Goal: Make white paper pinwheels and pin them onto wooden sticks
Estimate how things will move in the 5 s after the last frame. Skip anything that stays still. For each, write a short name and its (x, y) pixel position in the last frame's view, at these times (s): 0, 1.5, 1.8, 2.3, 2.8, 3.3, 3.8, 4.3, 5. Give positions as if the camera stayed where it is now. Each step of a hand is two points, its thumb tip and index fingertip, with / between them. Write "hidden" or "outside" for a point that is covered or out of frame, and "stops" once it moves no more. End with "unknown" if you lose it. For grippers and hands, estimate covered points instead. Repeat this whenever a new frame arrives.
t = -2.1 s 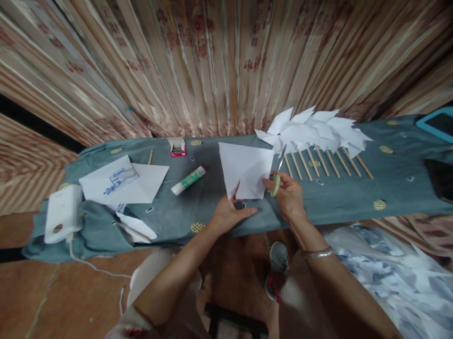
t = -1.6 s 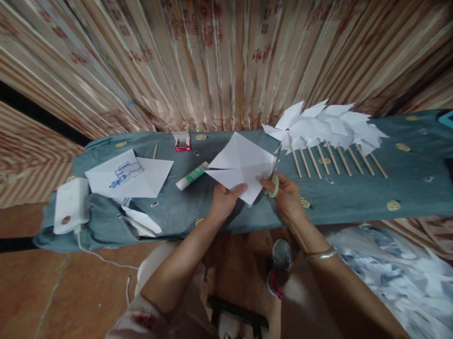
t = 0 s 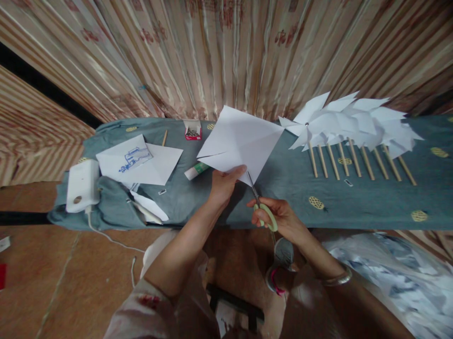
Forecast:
white paper square with diagonal creases: (240, 144) (242, 150) (246, 153) (248, 156) (250, 158) (252, 159) (251, 159) (250, 160) (253, 162)
scissors with pale green handles: (259, 202) (260, 200) (262, 200) (262, 199) (263, 197) (265, 197) (265, 197) (264, 197) (309, 182)
left hand: (247, 166)/(243, 165) (248, 171)/(244, 170) (251, 174)/(247, 175) (253, 176)/(249, 172) (255, 178)/(251, 175) (257, 180)/(252, 177) (256, 180)/(252, 176) (255, 179)/(251, 177) (249, 181)/(248, 174)
right hand: (251, 213)/(247, 210) (252, 211)/(251, 208) (253, 209)/(252, 206) (255, 207)/(254, 206) (253, 208)/(256, 206) (254, 208)/(255, 205) (254, 209)/(257, 205) (253, 210)/(256, 206) (307, 181)/(293, 184)

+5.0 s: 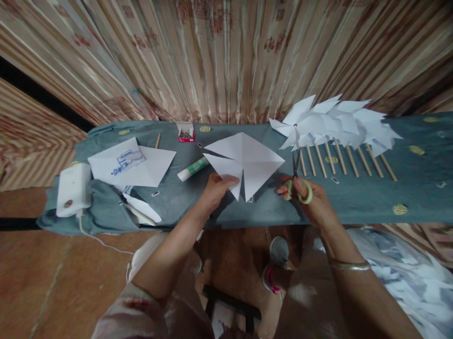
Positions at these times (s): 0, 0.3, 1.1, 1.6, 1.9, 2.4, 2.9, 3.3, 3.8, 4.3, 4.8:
white paper square with diagonal creases: (243, 163) (252, 175) (246, 166) (237, 161) (222, 147) (225, 150) stops
scissors with pale green handles: (296, 180) (300, 177) (288, 176) (270, 184) (254, 199) (246, 201) stops
left hand: (240, 180)/(239, 174) (243, 189)/(247, 183) (246, 185)/(251, 175) (233, 166)/(233, 166) (215, 157)/(216, 148) (217, 159)/(220, 151) (220, 160)/(223, 153) (221, 160)/(225, 153) (221, 161)/(223, 153) (220, 161)/(223, 155) (233, 169)/(228, 155)
right hand: (293, 179)/(282, 182) (291, 177)/(285, 179) (273, 178)/(277, 175) (256, 185)/(258, 182) (249, 201)/(243, 205) (238, 205)/(236, 212) (239, 204)/(234, 209) (239, 204)/(235, 210) (238, 205)/(237, 211) stops

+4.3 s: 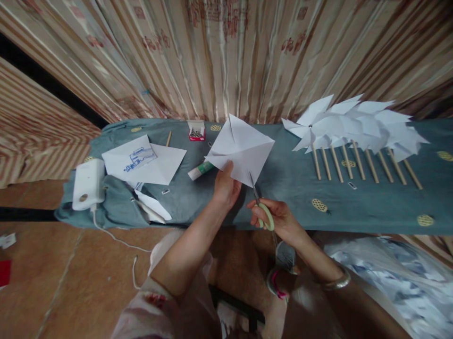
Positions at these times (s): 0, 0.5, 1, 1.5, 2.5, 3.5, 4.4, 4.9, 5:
white paper square with diagonal creases: (240, 152) (238, 152) (245, 155) (249, 156) (252, 157) (253, 159) stops
scissors with pale green handles: (259, 202) (260, 201) (264, 201) (266, 199) stops
left hand: (231, 161)/(235, 155) (245, 169)/(241, 154) (254, 173)/(248, 169) (258, 175)/(252, 172) (259, 176)/(255, 172) (261, 178)/(257, 176) stops
right hand: (251, 208)/(250, 213) (251, 208)/(251, 211) (253, 209)/(255, 210) (255, 208)/(257, 208) (260, 205)/(255, 207) (258, 206)/(263, 209) stops

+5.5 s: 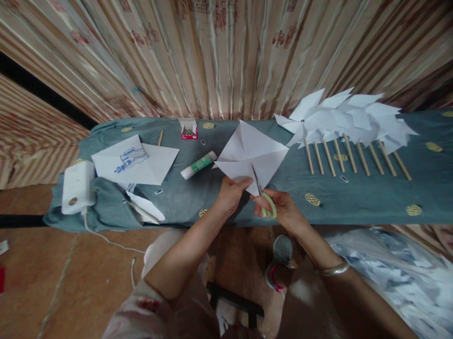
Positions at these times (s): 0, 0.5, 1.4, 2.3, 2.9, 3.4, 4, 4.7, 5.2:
white paper square with diagonal creases: (249, 157) (247, 158) (246, 157) (246, 157) (271, 175) (272, 168) (248, 159) (239, 150) (242, 153)
scissors with pale green handles: (262, 193) (261, 193) (260, 194) (315, 174) (307, 176) (307, 171) (290, 181) (274, 202) (273, 202)
left hand: (256, 180)/(251, 182) (255, 179)/(251, 179) (254, 179)/(250, 173) (246, 179)/(244, 169) (258, 188)/(258, 183) (256, 174)/(260, 173) (235, 164)/(238, 160) (223, 157)/(227, 154) (228, 160)/(231, 156)
right hand: (251, 200)/(259, 208) (250, 201)/(259, 208) (248, 202)/(258, 208) (299, 176)/(298, 175) (286, 184)/(292, 180) (285, 176)/(293, 173) (278, 181)/(276, 182) (265, 210)/(264, 214) (264, 212)/(265, 215)

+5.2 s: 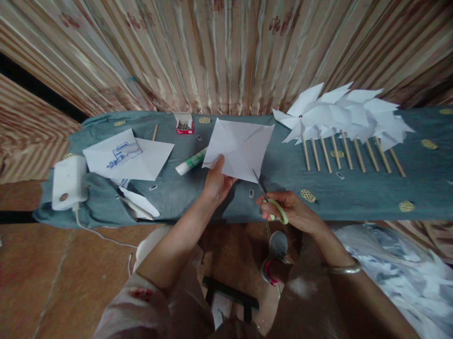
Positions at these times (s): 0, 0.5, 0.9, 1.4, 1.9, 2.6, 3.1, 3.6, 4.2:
white paper square with diagonal creases: (238, 149) (239, 150) (238, 150) (239, 151) (241, 153) (245, 156) (248, 158) stops
left hand: (224, 155)/(227, 152) (225, 156)/(228, 152) (224, 156)/(227, 150) (225, 157)/(229, 153) (227, 158)/(232, 156) (231, 160)/(235, 158) (234, 161)/(238, 159) stops
right hand: (259, 208)/(259, 211) (259, 209)/(260, 212) (258, 209)/(259, 211) (257, 208)/(259, 209) (257, 208)/(259, 207) (257, 207)/(260, 207) (257, 206)/(261, 205) (257, 207)/(262, 202) (258, 207)/(261, 199)

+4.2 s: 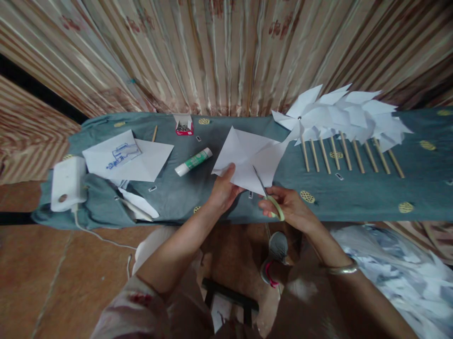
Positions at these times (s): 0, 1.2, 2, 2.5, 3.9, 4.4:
white paper square with diagonal creases: (248, 160) (248, 159) (252, 166) (253, 173) (250, 175) (248, 176)
scissors with pale green handles: (268, 196) (266, 194) (298, 181) (300, 186) stops
left hand: (236, 163)/(239, 161) (235, 162)/(239, 159) (241, 166)/(242, 166) (242, 167)/(246, 166) (238, 199)/(243, 187) (224, 196)/(229, 189)
right hand: (257, 208)/(260, 201) (255, 207)/(263, 204) (298, 188)/(304, 179) (299, 182)/(301, 176) (253, 191)/(249, 177) (258, 188)/(254, 176)

